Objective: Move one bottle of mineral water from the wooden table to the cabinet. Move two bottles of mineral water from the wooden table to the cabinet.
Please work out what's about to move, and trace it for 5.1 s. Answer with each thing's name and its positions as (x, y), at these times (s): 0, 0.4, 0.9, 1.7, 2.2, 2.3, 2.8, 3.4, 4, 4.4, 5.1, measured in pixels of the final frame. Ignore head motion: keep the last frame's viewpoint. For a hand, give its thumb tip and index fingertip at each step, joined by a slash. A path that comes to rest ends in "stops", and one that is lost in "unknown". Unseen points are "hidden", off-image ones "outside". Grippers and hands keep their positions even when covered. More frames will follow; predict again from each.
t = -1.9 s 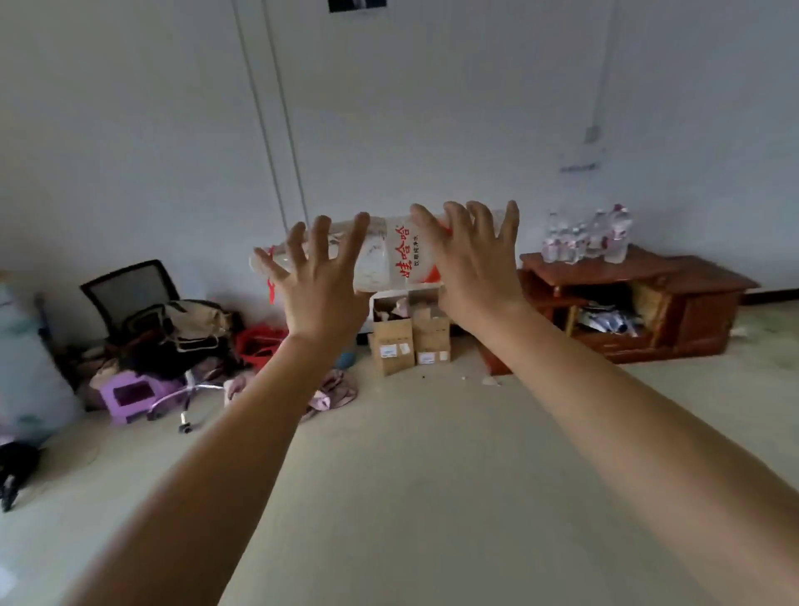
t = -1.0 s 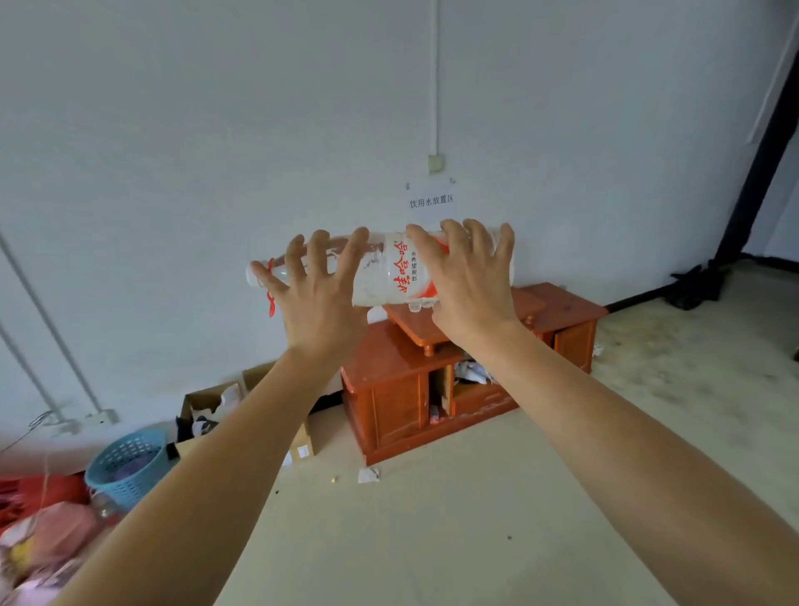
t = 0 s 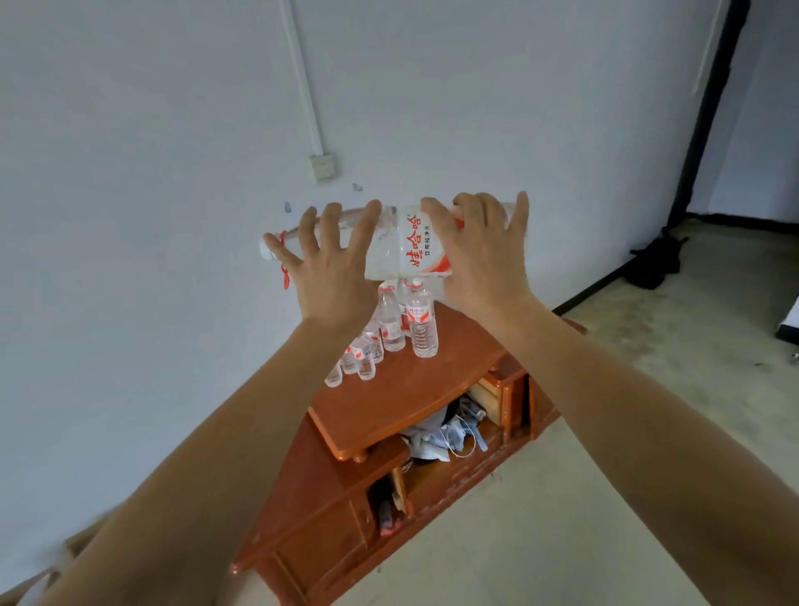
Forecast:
large water bottle with white cap, red handle and red-white label: (393, 242) (383, 269) (378, 295) (397, 316) (391, 317) (394, 295) (392, 299) (381, 289) hidden hidden hidden
left hand: (363, 286)/(365, 209) (366, 311)/(367, 259) (371, 325)/(371, 293) (373, 324)/(359, 350) (386, 309)/(377, 318) (392, 306)/(381, 309) (392, 309)/(376, 310) (296, 253)/(279, 244) (103, 318)/(39, 300) unknown
right hand: (446, 281)/(437, 206) (422, 303)/(406, 254) (408, 322)/(397, 290) (417, 345)/(412, 320) (405, 359)/(410, 338) (411, 368)/(412, 353) (430, 395)/(418, 381) (341, 252)/(340, 240) (178, 286)/(151, 254) outside unknown

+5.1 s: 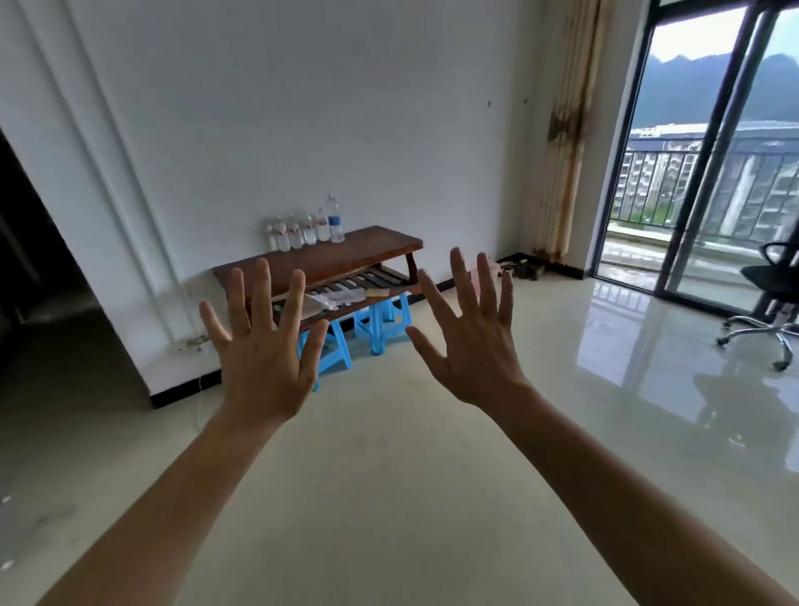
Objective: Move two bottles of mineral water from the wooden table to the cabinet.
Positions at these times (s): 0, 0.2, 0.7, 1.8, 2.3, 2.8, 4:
left hand: (319, 322)/(295, 272) (343, 260)/(322, 222) (332, 227)/(316, 206) (340, 191)/(330, 183) (305, 201)/(295, 196) (279, 218)/(272, 224) (286, 220)/(285, 229)
right hand: (412, 327)/(424, 271) (406, 265)/(415, 225) (367, 220)/(372, 195) (363, 189)/(368, 175) (327, 197)/(330, 184) (296, 224)/(300, 212) (299, 237)/(303, 231)

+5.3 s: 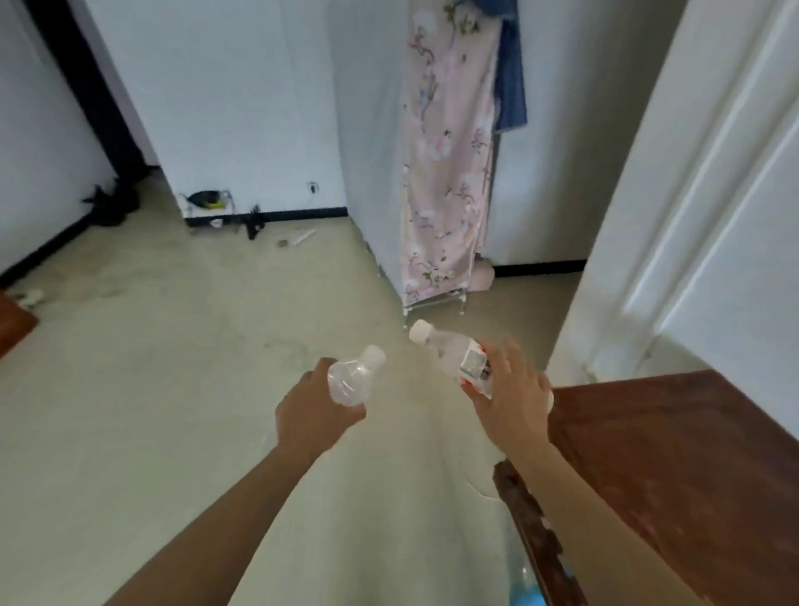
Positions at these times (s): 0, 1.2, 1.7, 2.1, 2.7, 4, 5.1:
small water bottle with white cap and red-white label: (346, 384) outside outside outside outside outside outside
small water bottle with white cap and red-white label: (474, 365) outside outside outside outside outside outside
left hand: (363, 403)/(340, 371) outside outside outside outside outside outside
right hand: (462, 382)/(479, 343) outside outside outside outside outside outside

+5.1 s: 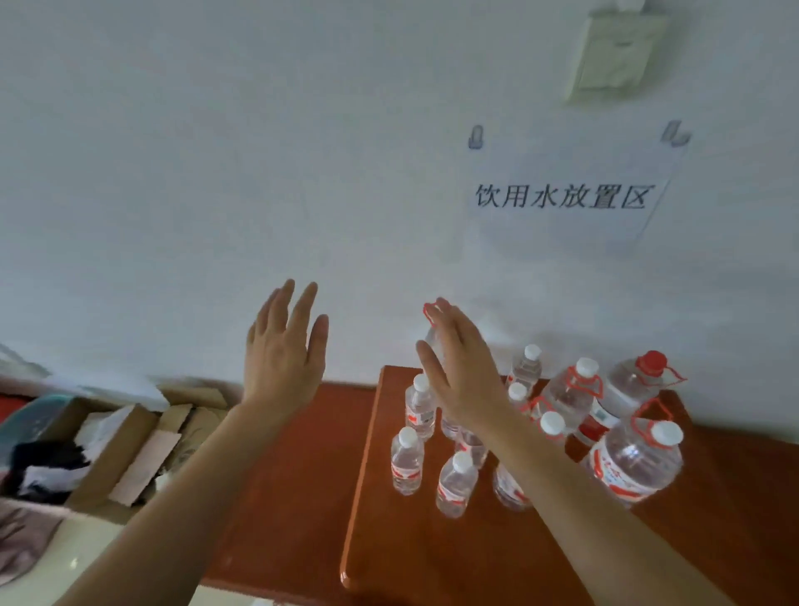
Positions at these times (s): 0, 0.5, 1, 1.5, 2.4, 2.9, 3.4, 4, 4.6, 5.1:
left hand: (320, 316)/(311, 285) outside unknown
right hand: (423, 340)/(428, 305) outside unknown

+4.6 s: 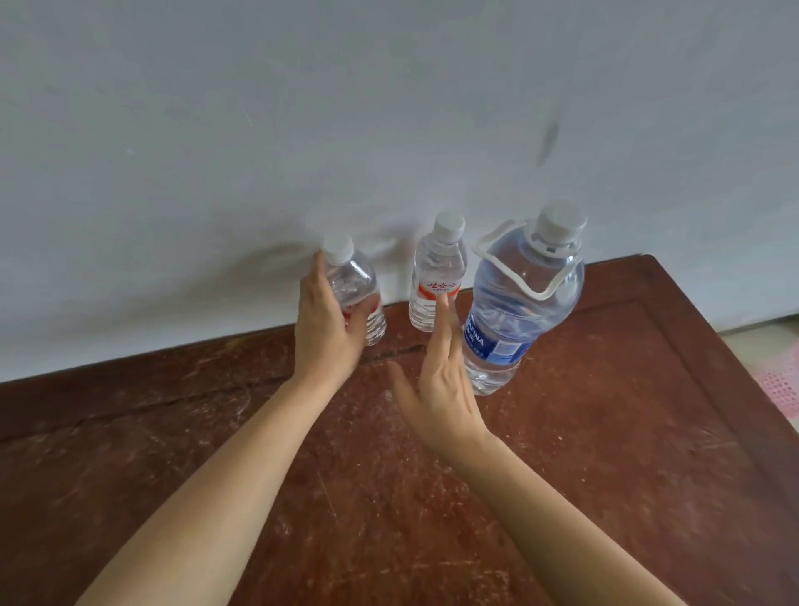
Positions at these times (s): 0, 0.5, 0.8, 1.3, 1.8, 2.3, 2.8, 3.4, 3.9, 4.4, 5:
small water bottle with white cap and red-white label: (356, 294) (254, 359) (239, 390) (230, 456) (147, 388) hidden hidden hidden hidden hidden hidden
small water bottle with white cap and red-white label: (437, 275) (433, 290) (388, 399) (390, 452) (435, 426) hidden hidden hidden hidden hidden hidden
left hand: (376, 295)/(323, 254) (265, 372)/(217, 322) (253, 407)/(200, 359) (248, 495)/(200, 433) (132, 433)/(104, 352) unknown
right hand: (398, 359)/(447, 295) (406, 310)/(461, 289) (367, 431)/(419, 384) (339, 480)/(411, 432) (440, 495)/(440, 415) unknown

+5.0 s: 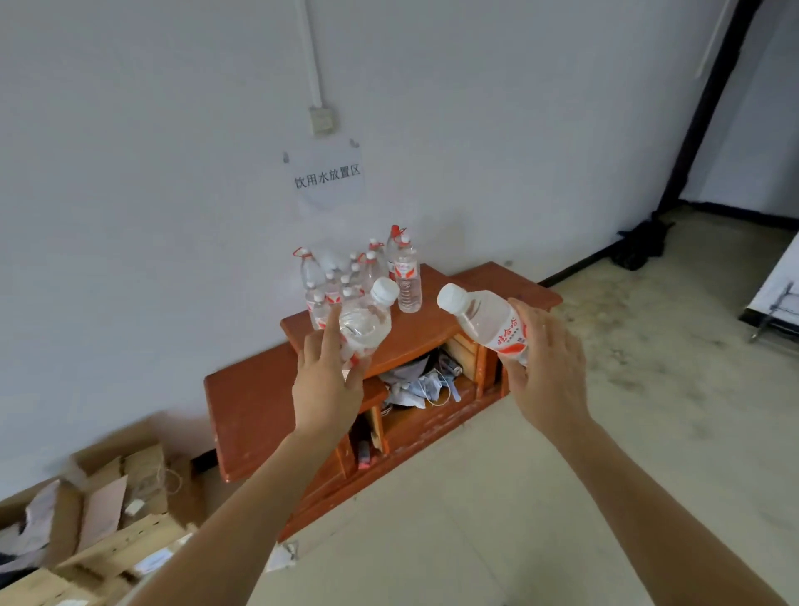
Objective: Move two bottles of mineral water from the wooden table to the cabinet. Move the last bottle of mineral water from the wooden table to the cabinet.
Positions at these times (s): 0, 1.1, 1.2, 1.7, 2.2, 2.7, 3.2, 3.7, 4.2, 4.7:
small water bottle with white cap and red-white label: (358, 331) (384, 243) (384, 251) (381, 299) (384, 303) (390, 296) (390, 296) hidden hidden hidden
small water bottle with white cap and red-white label: (502, 329) (427, 247) (424, 256) (412, 298) (406, 306) (408, 309) (408, 309) hidden hidden hidden
left hand: (368, 354)/(336, 303) (392, 255)/(368, 242) (393, 261)/(371, 250) (392, 304)/(369, 300) (393, 311)/(373, 302) (366, 226)/(354, 220) (325, 222)/(301, 214) (145, 567)/outside unknown
right hand: (504, 359)/(518, 304) (420, 249)/(428, 228) (416, 258)/(426, 237) (407, 295)/(413, 280) (403, 301)/(407, 290) (396, 220)/(390, 208) (352, 199)/(341, 183) (188, 362)/(111, 297) unknown

